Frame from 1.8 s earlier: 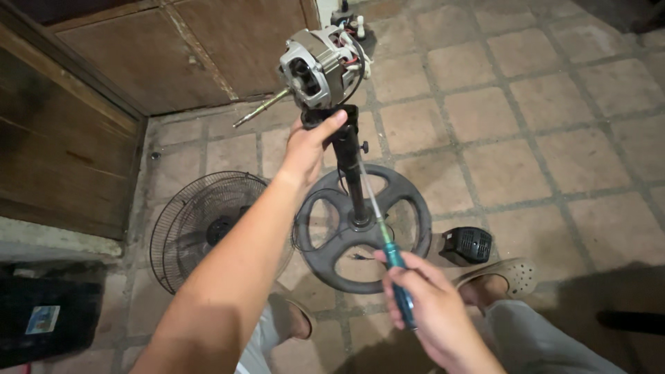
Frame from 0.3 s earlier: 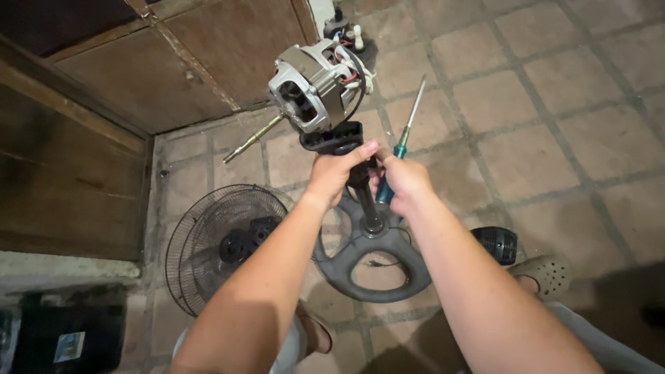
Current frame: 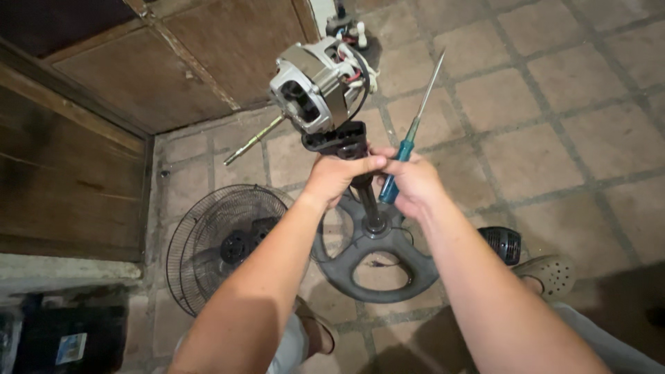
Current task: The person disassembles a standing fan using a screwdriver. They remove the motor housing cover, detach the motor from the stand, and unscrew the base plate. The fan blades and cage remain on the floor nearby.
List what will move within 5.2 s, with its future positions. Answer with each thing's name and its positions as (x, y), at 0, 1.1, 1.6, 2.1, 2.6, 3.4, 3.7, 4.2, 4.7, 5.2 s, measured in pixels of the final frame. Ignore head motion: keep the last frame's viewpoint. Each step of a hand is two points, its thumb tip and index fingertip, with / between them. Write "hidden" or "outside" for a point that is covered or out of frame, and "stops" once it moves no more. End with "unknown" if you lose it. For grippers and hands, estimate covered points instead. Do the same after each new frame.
teal-handled screwdriver: (412, 133) (398, 142) (403, 141) (404, 148) (399, 127) (421, 135) (413, 170) (486, 236) outside outside
fan motor assembly with black neck and cord: (321, 102) (322, 104) (324, 109) (323, 114) (321, 102) (327, 56) (320, 6) outside outside outside
left hand: (378, 162)/(372, 151) (374, 153)/(374, 151) (373, 159)/(370, 155) (379, 158)/(377, 160) (375, 152)/(371, 149) (385, 136)/(372, 133) (399, 125)/(384, 126) (454, 109)/(422, 96) (476, 133)/(449, 130) (571, 123)/(557, 111)
right hand: (378, 159)/(377, 155) (377, 176)/(376, 163) (379, 163)/(378, 166) (382, 158)/(383, 174) (378, 173)/(378, 160) (386, 169)/(379, 153) (390, 209)/(376, 181) (474, 216)/(471, 237) outside outside

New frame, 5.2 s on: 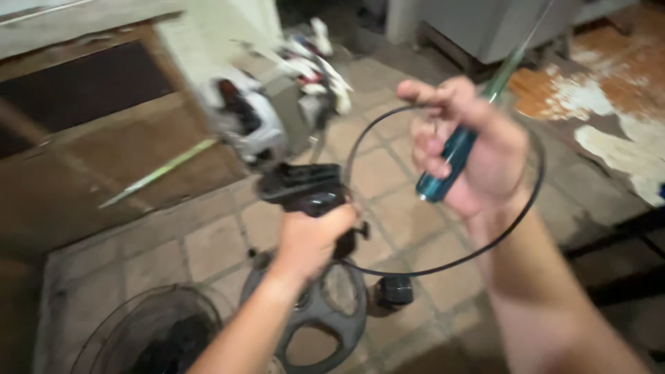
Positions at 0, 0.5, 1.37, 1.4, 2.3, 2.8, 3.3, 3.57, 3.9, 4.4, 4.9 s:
teal-handled screwdriver: (488, 100) (439, 165) (406, 209) (407, 202) (663, 240) outside outside outside outside outside outside
fan motor assembly with black neck and cord: (289, 140) (373, 155) (370, 141) (369, 139) (476, 155) outside outside outside outside outside outside
left hand: (355, 210)/(348, 203) (400, 212)/(396, 199) (404, 196)/(400, 182) (404, 195)/(400, 180) (502, 231)/(492, 227) outside outside outside outside outside outside
right hand: (465, 106)/(444, 112) (368, 243)/(365, 236) (398, 201)/(393, 200) (396, 202)/(391, 200) (623, 252)/(606, 241) outside outside outside outside outside outside

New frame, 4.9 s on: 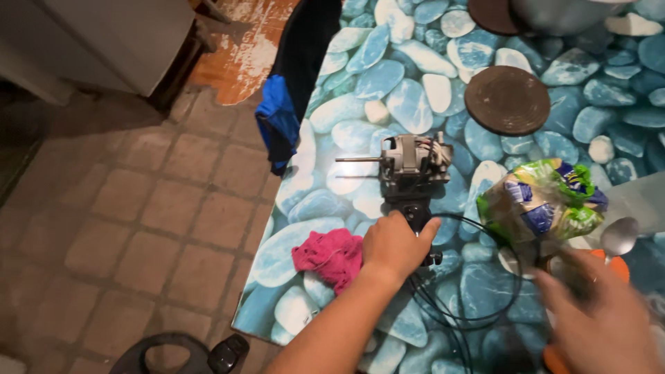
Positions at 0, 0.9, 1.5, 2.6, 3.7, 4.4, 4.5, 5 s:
teal-handled screwdriver: (566, 272) (231, 326) outside (286, 359) outside outside outside outside
round black fan base with pole: (162, 357) (162, 357) (162, 357) outside outside outside outside outside
left hand: (437, 223)/(400, 231) outside outside outside outside outside outside outside
right hand: (520, 279)/(536, 257) (225, 345)/(226, 327) outside outside/(283, 372) outside outside outside outside

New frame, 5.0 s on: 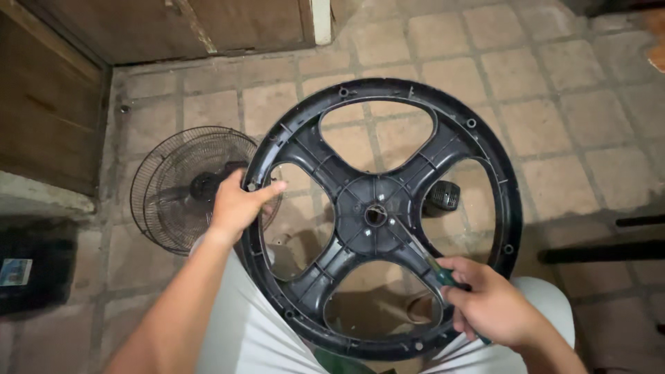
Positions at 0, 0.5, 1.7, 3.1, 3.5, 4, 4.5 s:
teal-handled screwdriver: (436, 270) (430, 267) (450, 117) (409, 100) (412, 96) (413, 97) (404, 92)
round black fan base with pole: (376, 215) (379, 236) (386, 156) stops
left hand: (283, 187)/(265, 180) (386, 238)/(391, 200) (397, 166)/(391, 116) (394, 164)/(382, 137) stops
right hand: (442, 291)/(438, 266) (436, 294)/(432, 269) (466, 107)/(485, 89) (412, 70)/(460, 92) (417, 80)/(440, 74) (410, 68)/(446, 71) (405, 92)/(403, 72)

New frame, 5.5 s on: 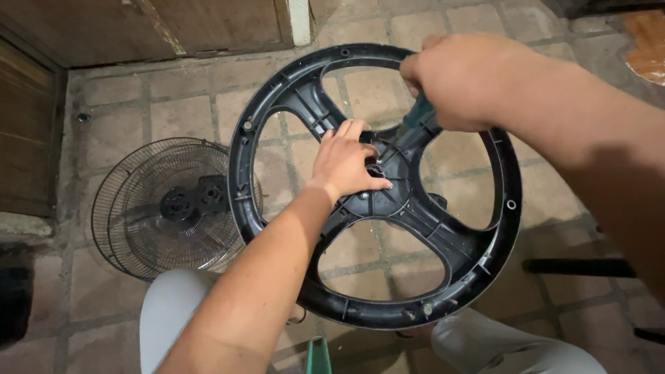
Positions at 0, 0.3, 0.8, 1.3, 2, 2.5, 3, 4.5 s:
teal-handled screwdriver: (412, 118) (411, 126) (413, 124) (412, 123) (417, 129) (394, 112) (398, 116) (402, 124)
left hand: (386, 190)/(373, 159) (388, 189)/(374, 157) (387, 188)/(373, 155) (388, 188)/(375, 157) (389, 188)/(377, 156) (389, 187)/(377, 156) (383, 157)/(384, 148) (381, 159)/(379, 153)
right hand: (430, 120)/(429, 94) (408, 103)/(444, 100) (418, 100)/(438, 94) (416, 107)/(424, 83) (426, 124)/(398, 70) (396, 84)/(425, 58) (443, 106)/(402, 78) (409, 98)/(409, 52)

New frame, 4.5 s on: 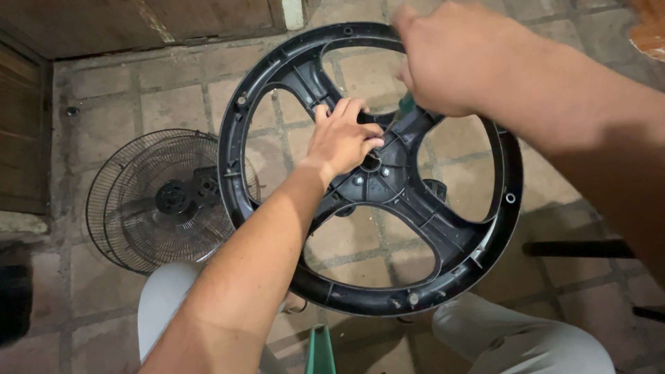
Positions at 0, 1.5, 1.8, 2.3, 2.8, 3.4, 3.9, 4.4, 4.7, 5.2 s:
teal-handled screwdriver: (403, 108) (404, 103) (408, 98) (406, 101) (404, 105) (407, 103) (444, 114) (456, 131) (446, 134) (442, 134)
left hand: (381, 146)/(379, 139) (372, 142)/(378, 137) (374, 159)/(376, 137) (377, 166)/(376, 138) (380, 175)/(374, 139) (379, 175)/(375, 135) (371, 178)/(370, 140) (371, 174)/(363, 142) (376, 174)/(370, 141) (377, 173)/(369, 140)
right hand: (410, 81)/(409, 31) (415, 76)/(419, 52) (418, 90)/(422, 55) (404, 79)/(419, 40) (397, 77)/(413, 57) (446, 89)/(434, 90) (497, 114)/(482, 96) (506, 132)/(492, 115) (505, 128)/(474, 114) (499, 134)/(468, 115)

